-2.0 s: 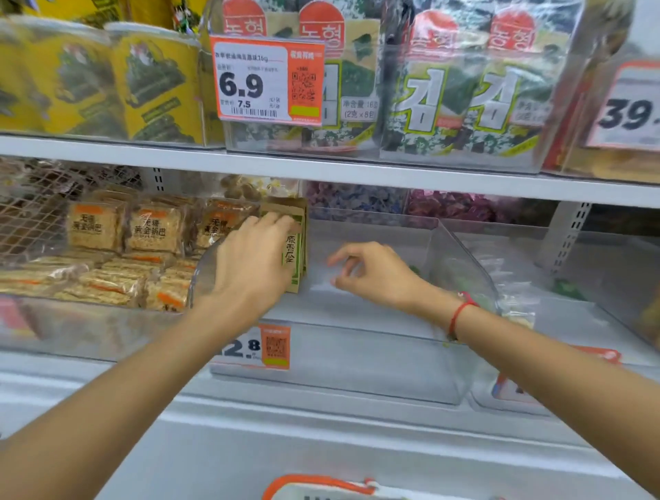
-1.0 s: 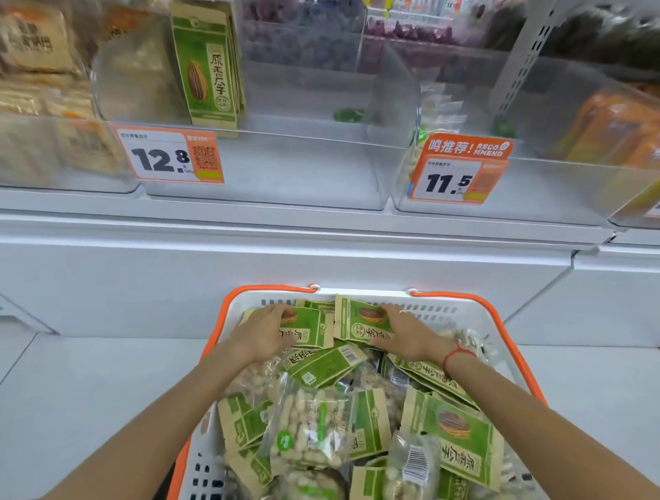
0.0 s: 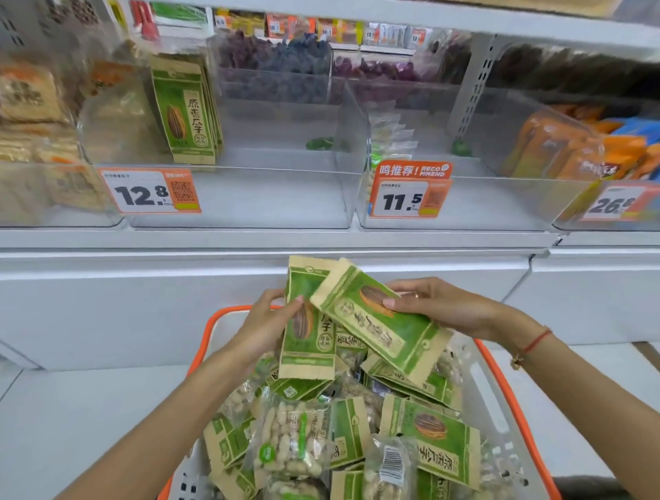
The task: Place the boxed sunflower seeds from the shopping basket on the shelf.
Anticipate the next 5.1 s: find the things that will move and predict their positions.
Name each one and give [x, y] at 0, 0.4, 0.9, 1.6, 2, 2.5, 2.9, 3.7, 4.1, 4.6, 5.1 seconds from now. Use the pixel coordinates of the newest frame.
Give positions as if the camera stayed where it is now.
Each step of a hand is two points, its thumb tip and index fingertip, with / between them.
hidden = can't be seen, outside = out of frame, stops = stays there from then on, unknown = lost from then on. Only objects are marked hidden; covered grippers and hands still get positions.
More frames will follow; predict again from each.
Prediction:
green sunflower seed pack: [308, 320] [316, 405] [308, 393] [297, 377] hidden hidden hidden hidden hidden hidden hidden
green sunflower seed pack: [379, 321] [354, 376] [340, 348] [305, 328] [312, 331] [361, 327] [242, 49] hidden hidden hidden hidden
green sunflower seed pack: [415, 382] [415, 382] [415, 382] [401, 369] [373, 360] [326, 304] [238, 132] [203, 126] [186, 129] [180, 138] [175, 133]
left hand: [303, 292]/[298, 290] [349, 352]/[338, 335] [341, 325]/[336, 320] [302, 311]/[310, 316] [314, 314]/[304, 308] [320, 279]/[323, 281] [227, 120]/[235, 89] [187, 125]/[160, 71] [167, 124]/[149, 51] [173, 133]/[174, 59] [165, 134]/[171, 54]
right hand: [385, 303]/[369, 297] [346, 356]/[340, 318] [349, 305]/[350, 296] [427, 389]/[412, 358] [390, 349]/[366, 315] [333, 265]/[353, 220] [261, 170]/[257, 106] [210, 141]/[219, 92] [187, 138]/[214, 119] [185, 148]/[200, 126] [183, 144]/[193, 112]

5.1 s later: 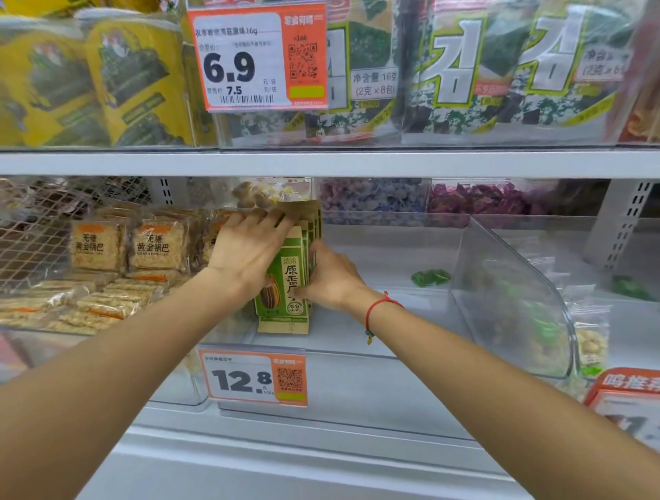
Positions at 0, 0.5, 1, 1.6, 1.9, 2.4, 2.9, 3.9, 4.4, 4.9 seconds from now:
green sunflower seed pack: [283, 283] [285, 284] [284, 290] [285, 278] [286, 283] [285, 287] [280, 268] [281, 349] stops
left hand: [271, 285]/[292, 208] [265, 272]/[296, 205] [258, 270]/[280, 222] [262, 291]/[278, 228] [274, 280]/[279, 223] [268, 274]/[277, 217] [322, 292]/[321, 273] outside outside outside
right hand: [288, 293]/[303, 259] [295, 298]/[303, 242] [298, 306]/[312, 284] [289, 279]/[308, 266] [290, 291]/[298, 266] [301, 291]/[311, 271] [350, 308]/[343, 301] outside outside outside

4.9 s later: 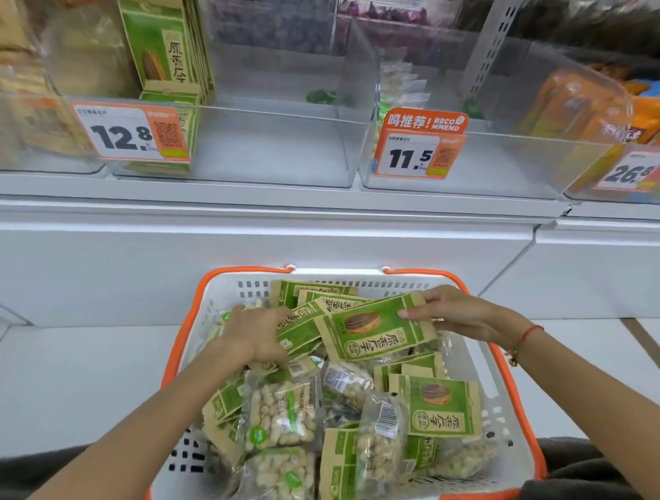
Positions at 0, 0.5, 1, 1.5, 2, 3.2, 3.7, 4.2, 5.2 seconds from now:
green sunflower seed pack: [375, 328] [373, 322] [348, 333] [352, 329] [343, 298] outside [62, 20] [70, 46] [155, 75]
green sunflower seed pack: [301, 329] [313, 312] [318, 300] [312, 297] [306, 278] outside [118, 10] [118, 39] hidden
left hand: [295, 361]/[295, 307] [303, 288]/[317, 315] [311, 316]/[308, 307] [304, 302]/[299, 307] [292, 264]/[298, 269] [115, 3]/outside [83, 53]/outside [76, 76]/[42, 16] [144, 84]/outside
right hand: [399, 320]/[393, 317] [381, 288]/[381, 294] [367, 321]/[368, 296] [337, 320]/[339, 300] [341, 297]/[338, 255] outside outside/[128, 7] [176, 100]/[187, 109] [179, 96]/[167, 63]

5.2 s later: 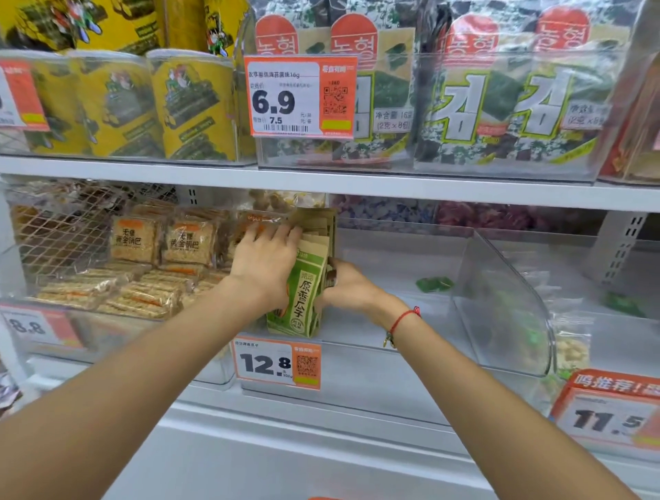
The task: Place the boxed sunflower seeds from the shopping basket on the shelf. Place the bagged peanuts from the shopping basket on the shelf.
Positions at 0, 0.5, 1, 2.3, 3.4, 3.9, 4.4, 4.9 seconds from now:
left hand: [287, 298]/[297, 221] [297, 291]/[315, 220] [282, 290]/[306, 220] [285, 271]/[304, 212] outside outside outside outside
right hand: [314, 307]/[308, 278] [297, 295]/[316, 268] [300, 315]/[314, 285] [306, 293]/[320, 278] outside outside outside outside

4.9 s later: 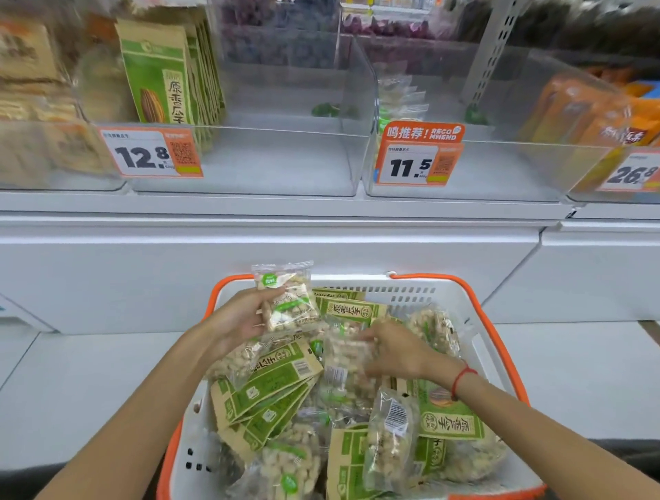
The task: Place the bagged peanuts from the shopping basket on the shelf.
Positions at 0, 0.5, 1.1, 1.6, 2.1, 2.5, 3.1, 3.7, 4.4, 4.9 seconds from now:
clear bag of peanuts: [286, 299] [283, 299] [323, 299] [368, 216] [467, 33] [448, 58] hidden hidden hidden hidden
clear bag of peanuts: [348, 369] [352, 312] [354, 333] [405, 224] [475, 55] [464, 74] [423, 112] [413, 117] [408, 118] [404, 126]
left hand: [291, 292]/[291, 301] [284, 289]/[285, 289] [324, 278]/[318, 271] [403, 249]/[388, 203] [475, 83]/[462, 18] [473, 60]/[428, 65] [416, 127]/[410, 84] [416, 99]/[403, 97] [419, 99]/[433, 90] [413, 106]/[424, 100]
right hand: [360, 367]/[348, 336] [369, 301]/[374, 285] [357, 325]/[343, 282] [407, 212]/[409, 164] [488, 40]/[490, 20] [472, 26]/[462, 42] [436, 133]/[438, 113] [426, 103]/[423, 108] [434, 82]/[421, 109] [421, 110]/[422, 103]

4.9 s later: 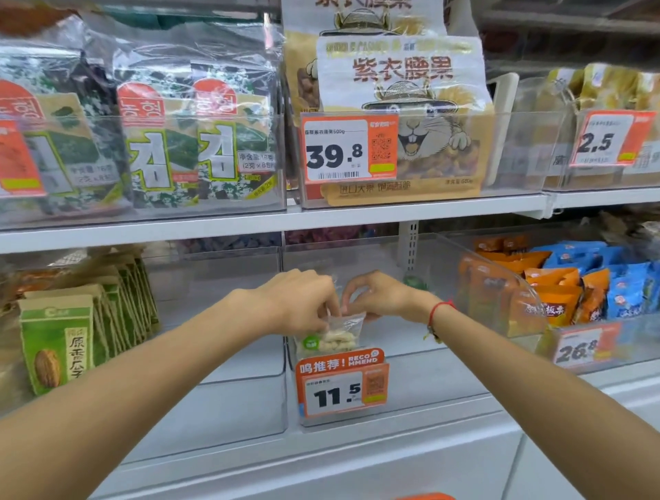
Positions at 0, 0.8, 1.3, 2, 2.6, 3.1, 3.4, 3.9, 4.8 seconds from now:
clear bag of peanuts: [330, 334] [335, 338] [337, 333] [341, 343] stops
clear bag of peanuts: outside outside outside outside outside outside outside outside [251, 481]
clear bag of peanuts: outside outside outside outside outside outside outside outside [333, 453]
left hand: [328, 324]/[341, 312] [315, 360]/[318, 347] [330, 352]/[324, 319] [305, 336]/[320, 311] outside outside outside outside [332, 467]/[315, 417]
right hand: [345, 313]/[343, 308] [352, 342]/[341, 331] [354, 345]/[342, 306] [348, 339]/[335, 335] outside outside outside outside [333, 471]/[322, 420]

